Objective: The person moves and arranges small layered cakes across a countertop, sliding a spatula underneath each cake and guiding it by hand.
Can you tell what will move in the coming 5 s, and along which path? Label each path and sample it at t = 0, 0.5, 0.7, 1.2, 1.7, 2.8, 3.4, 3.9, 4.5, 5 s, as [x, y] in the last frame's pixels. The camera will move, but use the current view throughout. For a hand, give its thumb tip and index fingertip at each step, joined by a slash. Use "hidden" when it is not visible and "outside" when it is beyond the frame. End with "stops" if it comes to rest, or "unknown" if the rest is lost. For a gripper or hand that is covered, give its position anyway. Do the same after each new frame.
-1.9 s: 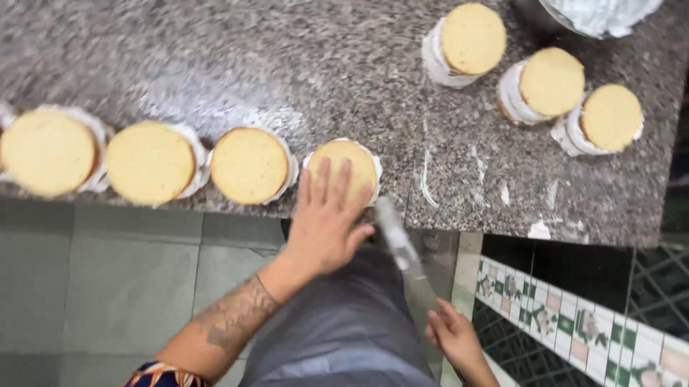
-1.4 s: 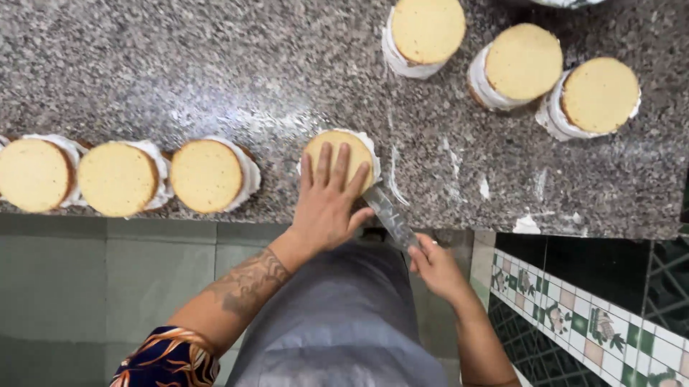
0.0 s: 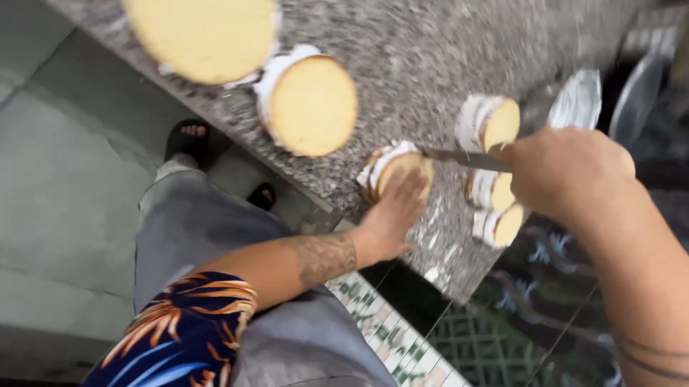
long metal spatula with black handle: [497, 163] [470, 178] [494, 194] [517, 253] [491, 253] [417, 292] [383, 260] [368, 297] [354, 305] [389, 181]
small layered cream cake with pale top: [401, 176] [408, 192] [408, 192] [408, 192] [388, 174] [380, 172] stops
left hand: [413, 250]/[424, 199] [458, 259]/[442, 213] [474, 291]/[456, 251] [428, 315]/[416, 301] [387, 221]/[408, 185] [386, 199]/[390, 174] [363, 200]/[369, 175] [382, 255]/[390, 239] [370, 280]/[372, 264] [310, 149]/[316, 101]
right hand: [530, 179]/[508, 172] [495, 198]/[489, 193] [493, 217]/[497, 205] [551, 275]/[524, 253] [488, 248]/[484, 248] [406, 309]/[411, 296] [381, 284]/[393, 267] [348, 320]/[363, 305] [351, 342]/[355, 322] [396, 243]/[404, 216]

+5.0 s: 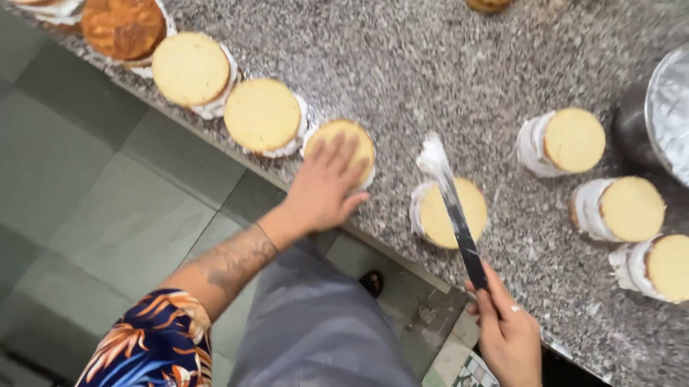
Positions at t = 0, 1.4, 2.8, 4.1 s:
long metal spatula with black handle: [461, 226] [424, 288] [495, 234] [371, 127]
small layered cream cake with pale top: [450, 213] [458, 195] [482, 144] [482, 144]
small layered cream cake with pale top: [339, 154] [339, 154] [375, 161] [384, 181]
left hand: [366, 198]/[366, 157] [466, 258]/[479, 211] [396, 231]/[406, 179] [433, 235]/[419, 181]
right hand: [480, 294]/[485, 263] [427, 294]/[420, 294] [523, 294]/[524, 283] [363, 136]/[373, 137]

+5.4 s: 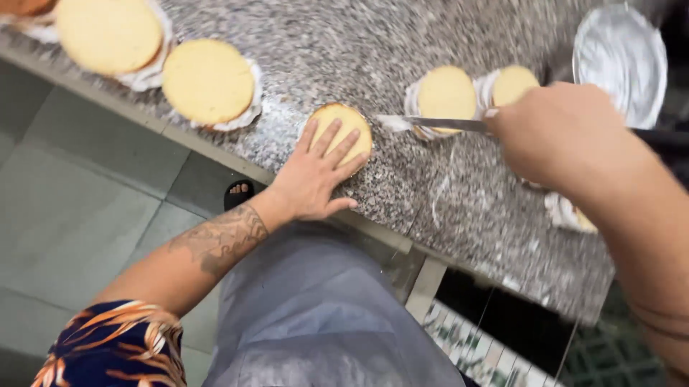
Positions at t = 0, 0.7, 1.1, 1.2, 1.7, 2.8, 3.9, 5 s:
long metal spatula with black handle: [501, 127] [459, 134] [328, 80] [309, 93] [395, 133] [476, 351] [431, 133] [320, 130]
small layered cream cake with pale top: [339, 134] [323, 140] [336, 151] [341, 146] [341, 146] [341, 146] [331, 129] [341, 140]
left hand: [356, 205]/[367, 153] [349, 206]/[359, 148] [370, 217]/[369, 158] [379, 224]/[373, 168] [426, 281]/[414, 261] [283, 208]/[297, 215] [358, 192]/[369, 141] [371, 269]/[361, 259]
right hand: [520, 133]/[500, 135] [475, 128]/[486, 146] [342, 55]/[355, 78] [323, 73]/[342, 86] [370, 177]/[372, 168] [452, 376]/[468, 360] [477, 159]/[446, 135] [340, 142]/[342, 130]

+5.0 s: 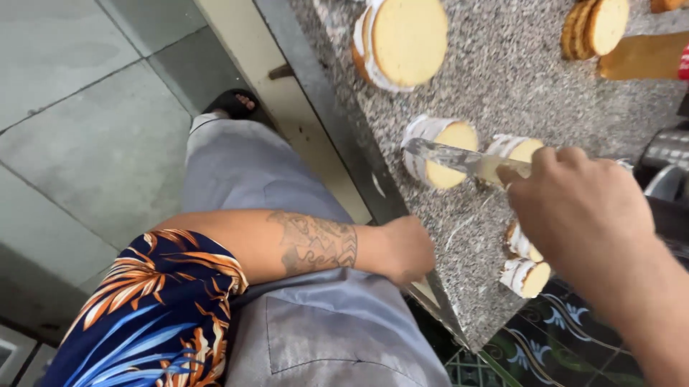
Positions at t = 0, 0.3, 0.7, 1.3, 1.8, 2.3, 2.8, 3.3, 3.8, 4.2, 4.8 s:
long metal spatula with black handle: [506, 172] [524, 234] [456, 301] [361, 265] [398, 155] [313, 168] [345, 179] [397, 311] [462, 206] [542, 178] [534, 63]
small layered cream cake with pale top: [442, 152] [442, 152] [442, 152] [442, 152] [485, 64] [519, 58] stops
small layered cream cake with pale top: [403, 41] [403, 41] [403, 41] [403, 41] [403, 41] [400, 15] [395, 70] [423, 78] [427, 84] [436, 80] [424, 90]
left hand: [414, 282]/[405, 268] [417, 295]/[408, 277] [442, 233]/[440, 221] [361, 244]/[359, 235] [328, 130]/[329, 122] [380, 79]/[419, 38] [395, 138]/[435, 96] [398, 138]/[432, 98] [404, 152]/[435, 113] [411, 156]/[437, 117] [417, 179]/[446, 129]
right hand: [533, 201]/[523, 184] [531, 263]/[524, 245] [428, 303]/[448, 303] [351, 303]/[349, 291] [397, 162]/[388, 162] [315, 183]/[306, 182] [346, 199]/[337, 191] [380, 323]/[385, 323] [462, 244]/[468, 222] [533, 174]/[516, 180] [584, 65]/[550, 76]

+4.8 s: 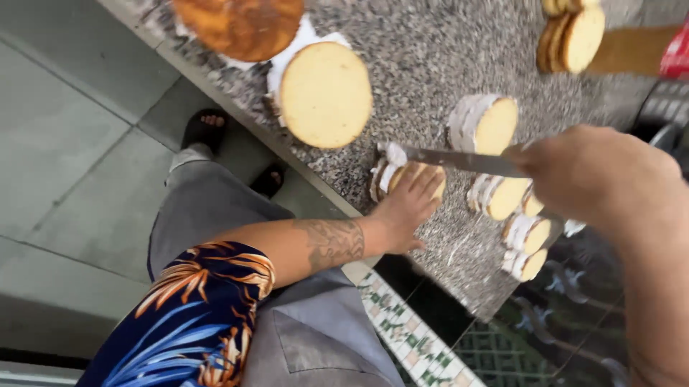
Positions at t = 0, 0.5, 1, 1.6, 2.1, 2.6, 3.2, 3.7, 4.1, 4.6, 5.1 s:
long metal spatula with black handle: [506, 166] [498, 160] [521, 199] [593, 215] [505, 235] [524, 118] [532, 208] [415, 286] [399, 276] [383, 194] [373, 199]
small layered cream cake with pale top: [411, 181] [435, 179] [435, 179] [437, 156] [441, 148] [429, 149] [429, 149] [429, 149] [441, 154] [425, 99] outside
small layered cream cake with pale top: [323, 94] [323, 94] [323, 94] [323, 94] [323, 94] [323, 94] [323, 94] [323, 94] [323, 94] [323, 94] [340, 24]
left hand: [422, 249]/[440, 195] [474, 283]/[476, 242] [497, 288]/[477, 264] [437, 212]/[456, 186] [450, 174]/[461, 152] [380, 126]/[390, 108] [385, 228]/[382, 189] [450, 278]/[448, 260] [442, 195]/[465, 169] [421, 143]/[438, 101] [350, 86]/[367, 25]
right hand: [551, 179]/[524, 171] [529, 176]/[518, 174] [537, 221]/[532, 203] [610, 227]/[596, 220] [538, 240]/[529, 251] [558, 128]/[538, 138] [521, 236]/[531, 219] [389, 305]/[411, 292] [386, 301]/[388, 290] [384, 204]/[379, 194] [372, 222]/[365, 220]

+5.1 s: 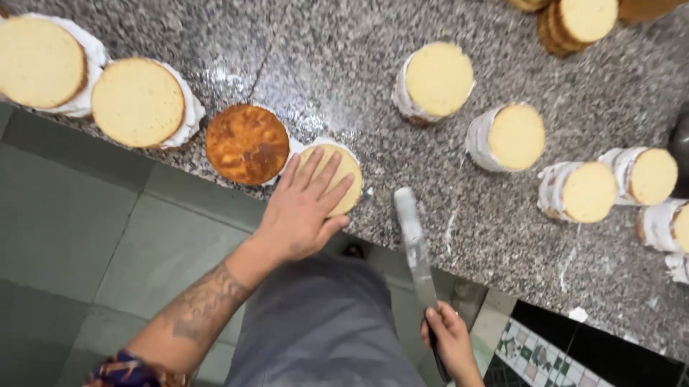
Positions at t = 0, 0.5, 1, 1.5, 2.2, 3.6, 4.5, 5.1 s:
long metal spatula with black handle: [423, 282] [400, 266] [450, 296] [564, 269] [597, 315] [637, 243] [576, 279] [480, 207]
small layered cream cake with pale top: [326, 178] [348, 179] [427, 215] [431, 219] [437, 228] [453, 232] [437, 206] [449, 211]
left hand: [343, 218]/[344, 173] [382, 225]/[383, 180] [451, 268]/[460, 224] [457, 283]/[466, 232] [455, 298]/[465, 251] [485, 310]/[475, 291] [456, 273]/[465, 224] [480, 265]/[484, 224]
right hand: [426, 305]/[420, 303] [407, 277]/[398, 272] [463, 321]/[457, 317] [593, 299]/[577, 275] [613, 313]/[605, 303] [683, 261]/[652, 237] [603, 286]/[598, 278] [510, 221]/[515, 220]

